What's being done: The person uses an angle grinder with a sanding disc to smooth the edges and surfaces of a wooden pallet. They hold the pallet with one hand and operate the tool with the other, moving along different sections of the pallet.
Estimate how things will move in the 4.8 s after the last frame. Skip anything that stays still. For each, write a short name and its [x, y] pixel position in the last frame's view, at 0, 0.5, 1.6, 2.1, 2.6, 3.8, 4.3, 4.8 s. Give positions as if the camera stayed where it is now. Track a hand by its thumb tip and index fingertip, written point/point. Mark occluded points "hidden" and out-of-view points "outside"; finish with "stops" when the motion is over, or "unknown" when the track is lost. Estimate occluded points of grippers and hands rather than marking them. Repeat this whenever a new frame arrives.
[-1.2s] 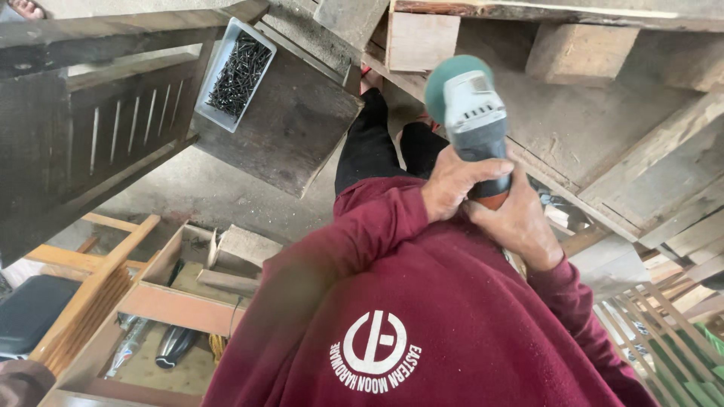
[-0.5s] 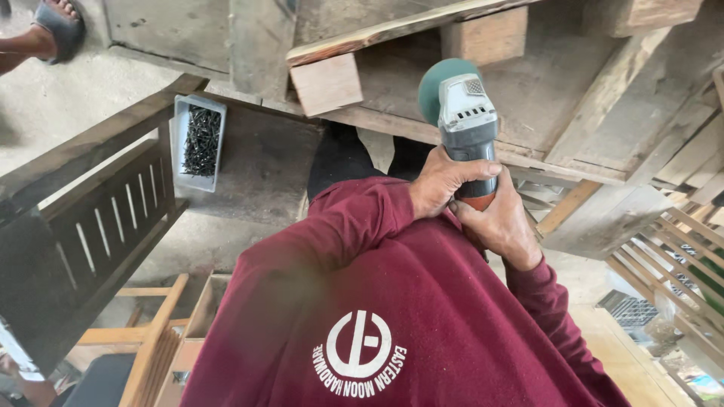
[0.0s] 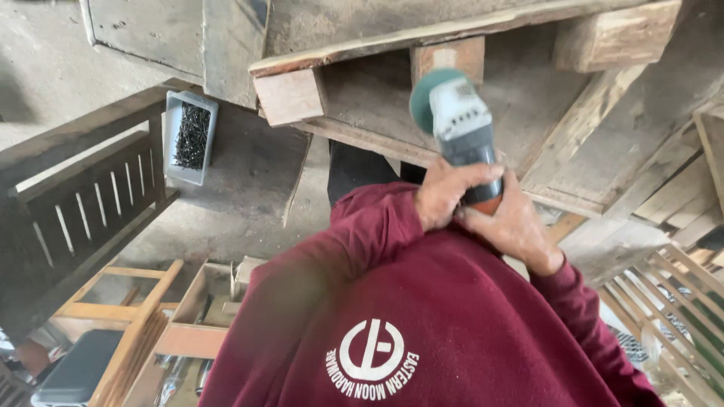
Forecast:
angle grinder with green sanding disc: [464, 136] [466, 122] [494, 99] [478, 128] [450, 112] [467, 137] [517, 125] [519, 121]
left hand: [498, 166]/[497, 152] [498, 153]/[496, 134] [522, 150]/[520, 139] [511, 156]/[509, 139] [484, 157]/[482, 142] [496, 176]/[495, 151] [544, 167]/[542, 147] [553, 163]/[546, 146]
right hand: [460, 212]/[494, 166] [460, 196]/[495, 136] [482, 188]/[511, 152] [470, 201]/[502, 158] [454, 199]/[496, 137] [462, 206]/[501, 148] [504, 194]/[549, 145] [513, 203]/[540, 161]

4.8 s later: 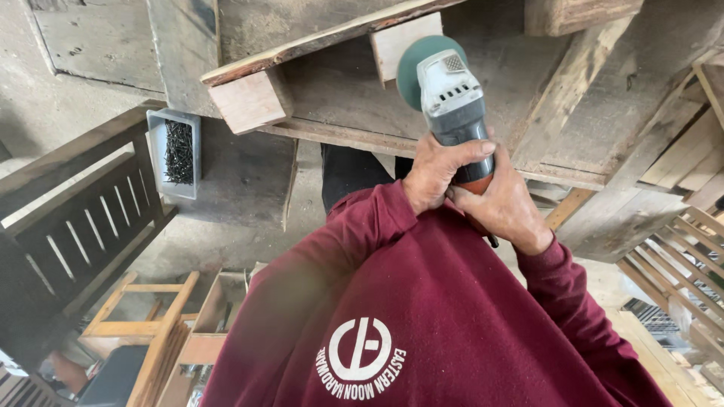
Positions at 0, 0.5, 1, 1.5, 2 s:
angle grinder with green sanding disc: [454, 110] [455, 118] [457, 115] [456, 118] [472, 132]
left hand: [487, 151]/[483, 133] [494, 144]/[487, 125] [497, 150]/[494, 132] [494, 149]/[493, 136] [515, 158]/[507, 141]
right hand: [455, 194]/[484, 149] [472, 197]/[493, 134] [472, 196]/[499, 135] [467, 198]/[503, 135] [484, 207]/[503, 155]

